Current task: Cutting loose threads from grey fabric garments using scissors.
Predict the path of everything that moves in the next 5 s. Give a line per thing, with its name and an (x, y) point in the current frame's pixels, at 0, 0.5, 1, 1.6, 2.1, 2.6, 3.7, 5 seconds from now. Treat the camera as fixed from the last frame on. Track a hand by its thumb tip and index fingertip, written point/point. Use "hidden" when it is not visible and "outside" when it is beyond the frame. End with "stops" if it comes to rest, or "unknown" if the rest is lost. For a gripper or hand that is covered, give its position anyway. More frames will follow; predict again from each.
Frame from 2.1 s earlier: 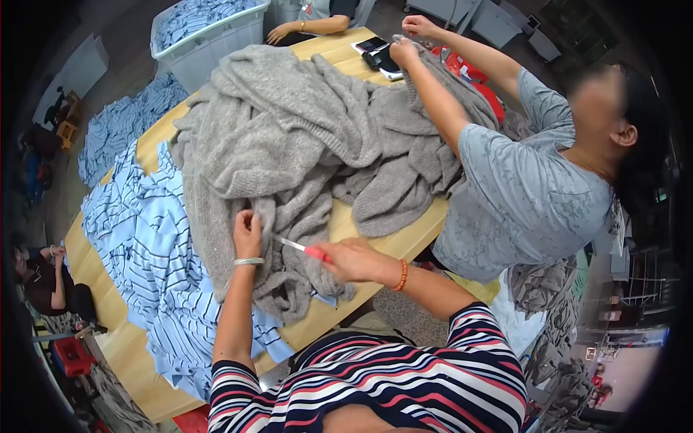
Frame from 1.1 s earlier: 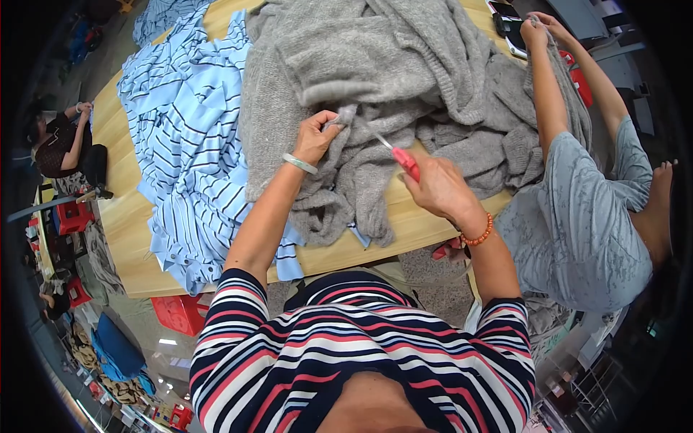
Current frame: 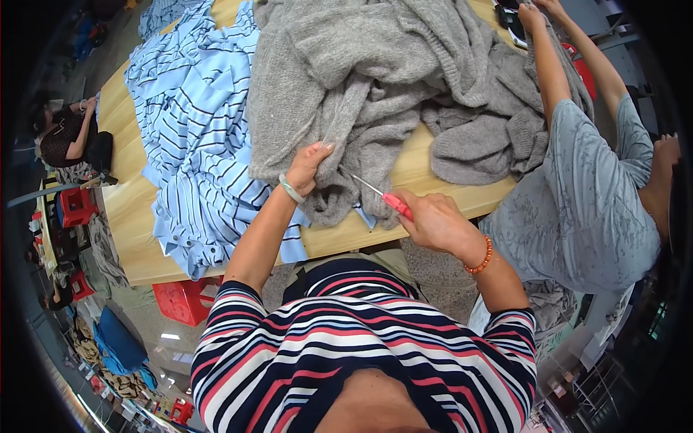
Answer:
red-handled thread cutting tool: (388, 198) (373, 217) (369, 222) (368, 213) (423, 159) (414, 138) (472, 77) (406, 146)
grey knit cardigan: (303, 119) (297, 128) (301, 135) (308, 118) (247, 142) (149, 330) (187, 183) (187, 183)
grey knit cardigan: (390, 38) (390, 38) (390, 38) (390, 38) (390, 38) (390, 38) outside (336, 164)
left hand: (333, 145)/(339, 144) (318, 159)/(322, 156) (313, 178)/(311, 172) (278, 151)/(268, 148) (144, 264)/(116, 247) (161, 323)/(130, 281) (405, 31)/(421, 22) (283, 134)/(258, 118)
right hand: (399, 219)/(398, 202) (389, 234)/(383, 217) (386, 237)/(378, 219) (380, 233)/(374, 213) (425, 184)/(428, 161) (414, 163)/(414, 141) (458, 85)/(465, 86) (397, 169)/(407, 144)

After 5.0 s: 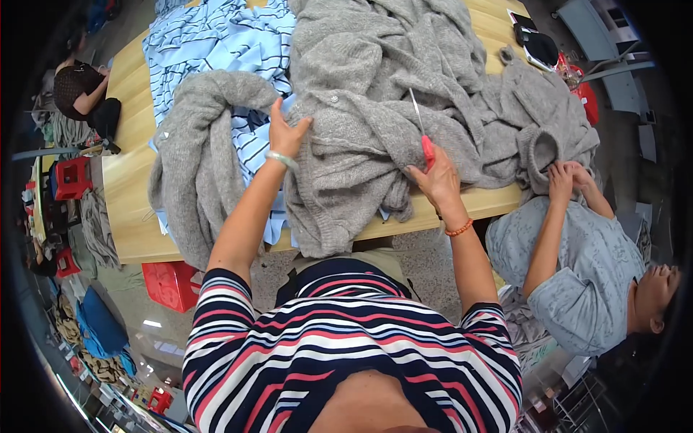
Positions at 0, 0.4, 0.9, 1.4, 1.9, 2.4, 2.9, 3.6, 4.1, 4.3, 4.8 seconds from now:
red-handled thread cutting tool: (426, 142) (480, 101) (466, 91) (388, 139) (407, 154) (425, 163) (418, 165) (439, 174) (441, 168) (427, 172) (414, 174)
grey knit cardigan: (357, 152) (366, 145) (373, 150) (367, 150) (367, 159) (380, 145) (380, 139) (389, 124) (356, 111) (352, 116) (349, 116)
left hand: (305, 117)/(280, 99) (261, 124)/(263, 118) (310, 134)/(309, 135) (331, 137)/(325, 140) (330, 145)/(324, 147) (356, 139)/(354, 137) (339, 112)/(348, 108) (363, 109)/(365, 109) (261, 62)/(265, 44) (242, 49)/(228, 30) (338, 217)/(333, 224)
right hand: (415, 162)/(427, 140) (468, 130)/(464, 113) (463, 110)/(468, 102) (404, 153)/(406, 140) (422, 171)/(424, 159) (433, 180)/(428, 163) (426, 181)/(423, 168) (450, 187)/(446, 171) (439, 184)/(438, 174) (428, 185)/(427, 173) (419, 190)/(417, 174)

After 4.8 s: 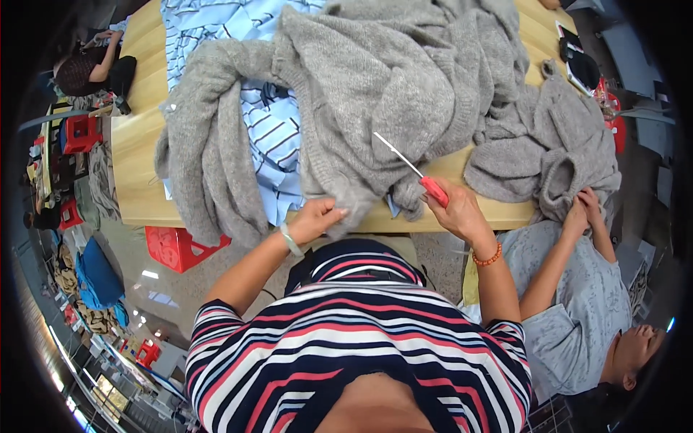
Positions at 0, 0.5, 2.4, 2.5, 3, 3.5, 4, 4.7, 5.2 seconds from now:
red-handled thread cutting tool: (426, 182) (487, 213) (499, 124) (488, 147) (471, 144) (466, 133) (447, 138) (466, 152) (471, 164)
grey knit cardigan: (368, 114) (606, 185) (416, 121) (406, 120) (416, 116) (412, 111) (415, 112) (418, 119) (425, 127)
left hand: (343, 212)/(337, 218) (634, 238)/(652, 130) (429, 113)/(449, 90) (442, 115)/(463, 98) (429, 100)/(438, 81) (397, 53)/(394, 47) (396, 54)/(395, 51) (425, 90)/(417, 75) (434, 95)/(432, 92)
right hand: (428, 199)/(429, 183) (456, 204)/(479, 157) (493, 135)/(501, 127) (484, 159)/(489, 149) (471, 159)/(475, 153) (464, 148)/(470, 136) (449, 155)/(454, 145) (464, 168)/(468, 157) (468, 180)/(474, 175)

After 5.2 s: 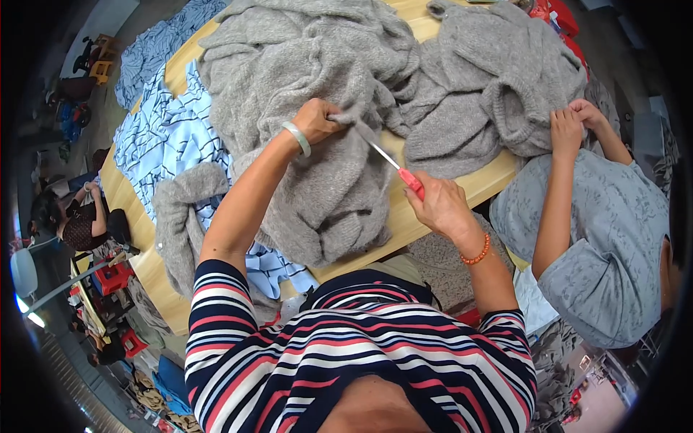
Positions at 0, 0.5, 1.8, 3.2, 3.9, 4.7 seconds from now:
red-handled thread cutting tool: (404, 173) (392, 181) (346, 228) (474, 131) (400, 146) (454, 190)
grey knit cardigan: (330, 173) (317, 173) (245, 257) (214, 269) stops
grey knit cardigan: hidden hidden (274, 89) (376, 3) (331, 185) (335, 182)
left hand: (341, 126)/(339, 122) (282, 150)/(280, 142) (195, 361)/(178, 357) (347, 51)/(354, 34) (338, 260)/(329, 242) (382, 245)/(384, 228)
right hand: (407, 192)/(414, 181) (397, 196)/(398, 179) (356, 240)/(341, 225) (466, 141)/(469, 133) (396, 166)/(402, 155) (440, 209)/(453, 196)

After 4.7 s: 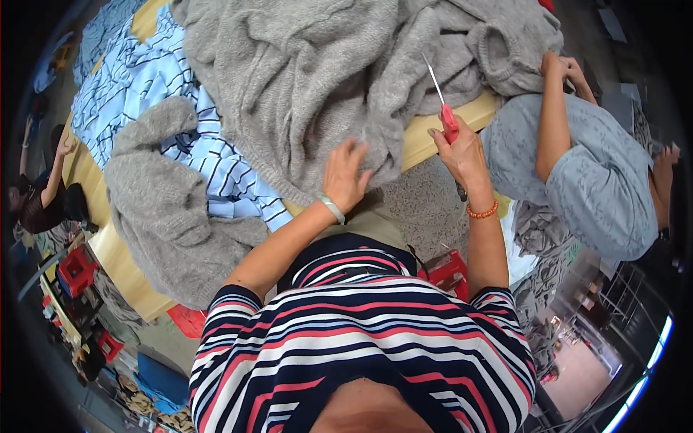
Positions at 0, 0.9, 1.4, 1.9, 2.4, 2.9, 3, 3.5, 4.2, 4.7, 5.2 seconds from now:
red-handled thread cutting tool: (446, 110) (436, 130) (419, 152) (403, 194) (394, 137) (308, 3) (281, 13) (343, 9) (459, 89) (334, 119) (346, 104)
grey knit cardigan: (319, 103) (328, 101) (330, 106) (330, 106) (332, 96) (344, 110) (341, 110) (355, 103) (356, 101) (340, 96) (329, 100)
left hand: (370, 176)/(372, 156) (363, 146)/(358, 118) (360, 158)/(353, 132) (342, 189)/(330, 163) (266, 138)/(255, 131) (355, 174)/(353, 161) (346, 174)/(337, 154) (297, 158)/(293, 142) (255, 143)/(248, 139) (249, 120)/(249, 117) (244, 123)/(248, 125)
right hand: (433, 130)/(445, 118) (437, 143)/(437, 119) (423, 172)/(421, 156) (416, 204)/(414, 188) (400, 159)/(389, 136) (300, 41)/(313, 4) (283, 47)/(294, 8) (360, 26)/(354, 11) (455, 106)/(455, 85) (354, 133)/(355, 119) (356, 121)/(348, 103)

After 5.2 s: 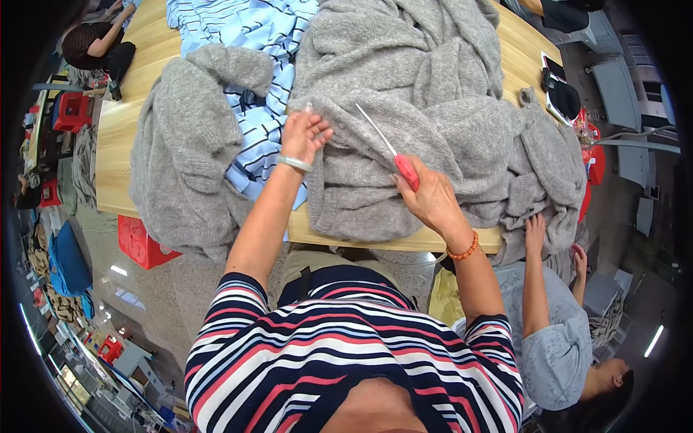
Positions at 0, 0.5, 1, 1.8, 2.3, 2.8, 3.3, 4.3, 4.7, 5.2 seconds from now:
red-handled thread cutting tool: (401, 161) (409, 188) (419, 191) (440, 219) (435, 221) (396, 189) (457, 171) (423, 142) (478, 160) (505, 163)
grey knit cardigan: (384, 146) (393, 155) (400, 155) (400, 163) (407, 167) (415, 158) (417, 246) (212, 137) (266, 76) (266, 76)
grey knit cardigan: hidden hidden hidden hidden hidden hidden (434, 32) (434, 32) (434, 32) (445, 47)
left hand: (311, 111)/(311, 115) (353, 130)/(351, 133) (364, 134)/(366, 139) (335, 205)/(321, 191) (323, 139)/(308, 129) (334, 126)/(323, 103) (283, 212)/(291, 180) (227, 73)/(203, 61) (401, 60)/(396, 22) (438, 68)/(441, 66)
right hand: (398, 179)/(402, 162) (408, 205)/(413, 190) (417, 209)/(423, 197) (436, 232)/(439, 217) (432, 234)/(436, 219) (402, 209)/(406, 195) (449, 187)/(455, 168) (417, 163)/(426, 149) (470, 168)/(476, 161) (498, 169)/(501, 163)

